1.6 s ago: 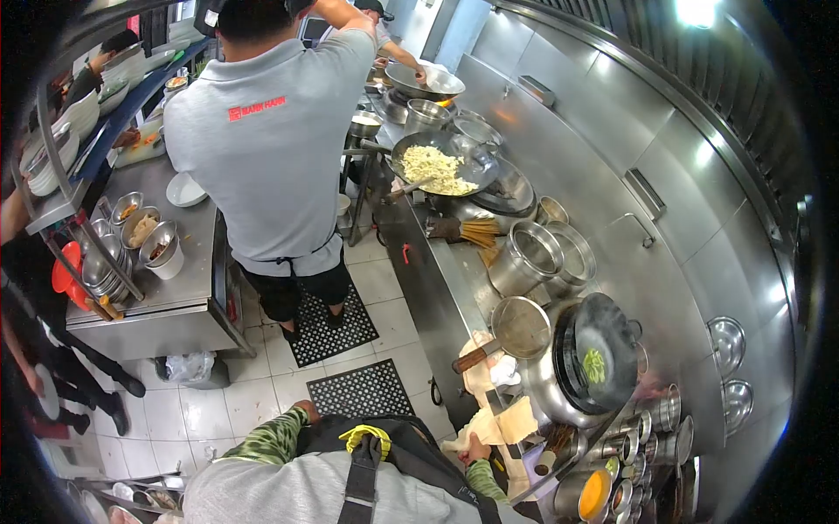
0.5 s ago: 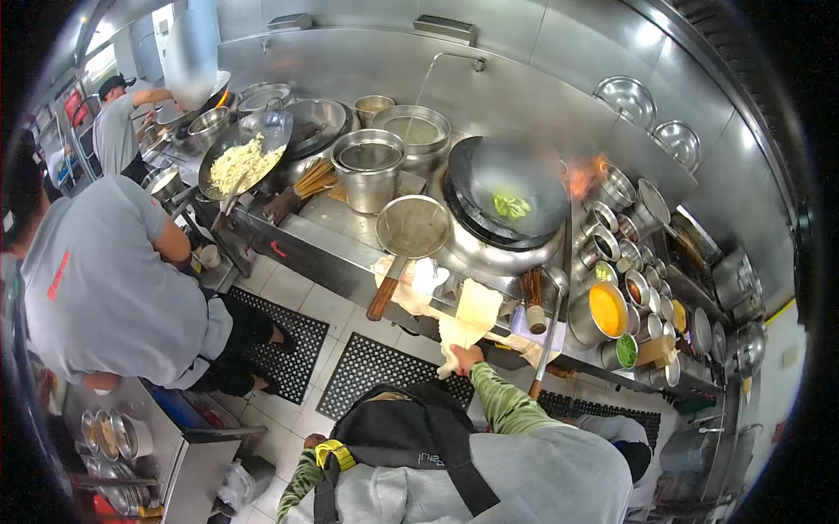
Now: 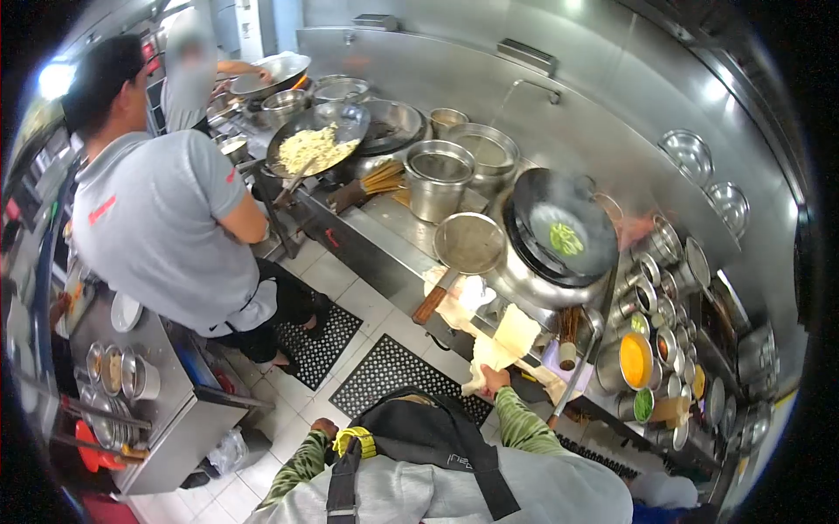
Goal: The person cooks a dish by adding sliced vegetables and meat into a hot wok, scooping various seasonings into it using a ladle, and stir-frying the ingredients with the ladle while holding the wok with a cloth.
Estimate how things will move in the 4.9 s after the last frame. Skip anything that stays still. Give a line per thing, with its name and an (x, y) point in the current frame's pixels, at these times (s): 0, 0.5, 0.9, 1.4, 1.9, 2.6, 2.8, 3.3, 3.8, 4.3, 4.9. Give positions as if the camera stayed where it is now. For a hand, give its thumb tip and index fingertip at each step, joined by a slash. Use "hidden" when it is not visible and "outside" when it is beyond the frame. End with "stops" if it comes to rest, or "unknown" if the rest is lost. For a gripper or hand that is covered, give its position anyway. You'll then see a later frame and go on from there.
left hand: (336, 428)/(335, 432) (335, 430)/(336, 432) (335, 433)/(336, 435) (337, 430)/(337, 433) (340, 430)/(337, 435) (345, 432)/(339, 436) (349, 430)/(345, 435) (377, 420)/(372, 419) (493, 356)/(491, 348) (569, 281)/(576, 264) (566, 275)/(576, 259)
right hand: (484, 364)/(485, 377) (483, 365)/(486, 371) (481, 365)/(484, 371) (482, 365)/(485, 372) (484, 365)/(486, 372) (483, 368)/(491, 371) (483, 374)/(491, 375) (486, 401)/(488, 400) (491, 409)/(495, 416) (501, 438)/(497, 446) (458, 482)/(461, 483)

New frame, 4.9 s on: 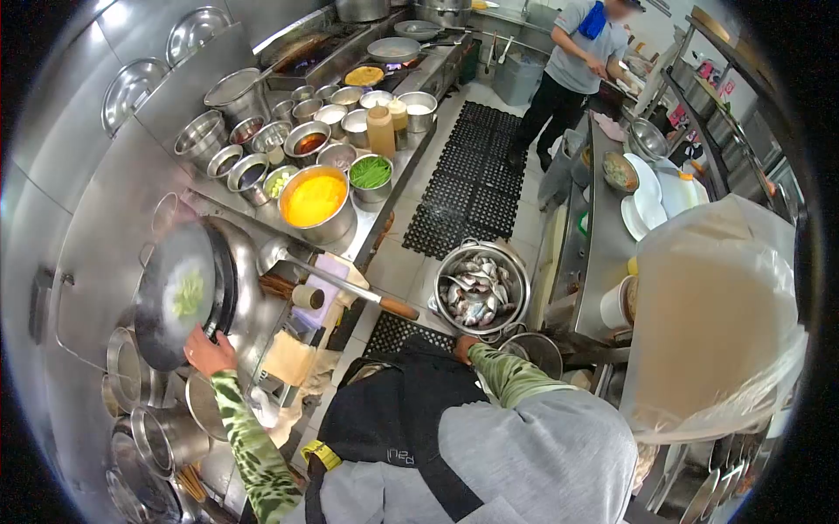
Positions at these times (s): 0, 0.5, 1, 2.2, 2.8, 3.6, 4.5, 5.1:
right hand: (463, 360)/(464, 358) (443, 323)/(450, 327) (453, 328)/(455, 322) (449, 330)/(457, 327) stops

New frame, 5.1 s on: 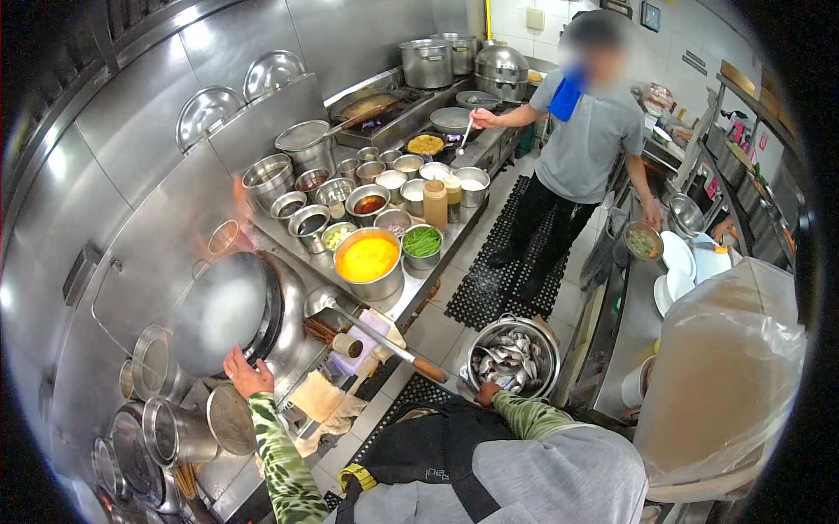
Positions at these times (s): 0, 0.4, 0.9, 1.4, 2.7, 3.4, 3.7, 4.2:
left hand: (257, 363)/(236, 345) (257, 362)/(236, 348) (243, 352)/(241, 353) (256, 357)/(243, 346) (332, 420)/(335, 420) (292, 428)/(264, 421) (296, 432)/(264, 428) (294, 428)/(263, 429)
right hand: (472, 399)/(482, 399) (476, 397)/(483, 395) (473, 393)/(483, 393) (474, 395)/(484, 393) (471, 393)/(481, 389) (472, 390)/(474, 385) (463, 394)/(462, 384) (467, 396)/(468, 391)

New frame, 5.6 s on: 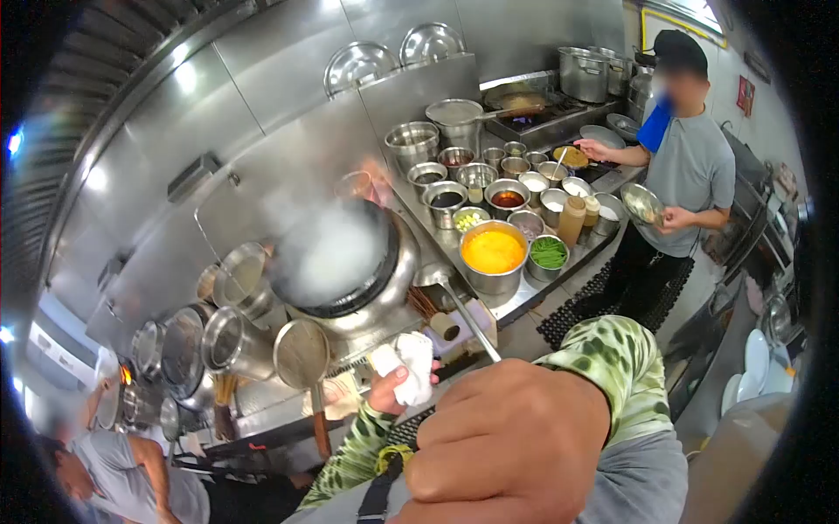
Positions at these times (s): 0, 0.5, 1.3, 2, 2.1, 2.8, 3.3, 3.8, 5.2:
white cloth: (406, 364) (419, 380) (384, 377) (335, 411) (337, 431) (337, 523) outside outside outside
left hand: (403, 371)/(421, 348) (421, 396)/(435, 369) (383, 394)/(401, 368) (345, 423)/(337, 399) (350, 437)/(338, 421) (350, 523)/(333, 516) outside outside outside
right hand: (431, 515)/(435, 493) (375, 430)/(391, 412) (452, 391)/(469, 392) (382, 408)/(365, 402) (376, 418)/(366, 417) (372, 495)/(374, 488) outside outside (338, 520)/(333, 520)

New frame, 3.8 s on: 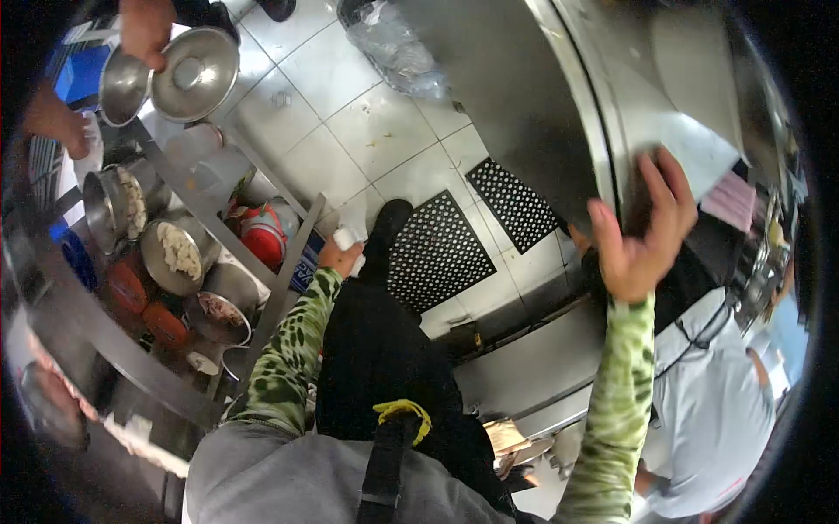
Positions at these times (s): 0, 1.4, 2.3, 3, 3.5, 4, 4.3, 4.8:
white cloth: (347, 248) (485, 442) (480, 507) (482, 495) (477, 501) (473, 505) (475, 501) (471, 497)
long metal ladle with wooden handle: (396, 497) (396, 497) (396, 497) (392, 495) outside outside outside outside
left hand: (361, 248)/(345, 235) (486, 453)/(493, 428) (482, 515)/(479, 507) (484, 500)/(481, 497) (479, 505)/(477, 503) (476, 508)/(474, 509) (478, 505)/(470, 507) (475, 499)/(467, 502)
right hand: (595, 199)/(647, 158) (490, 504)/(497, 501) (399, 449)/(395, 445) (388, 500)/(384, 495) outside outside outside outside

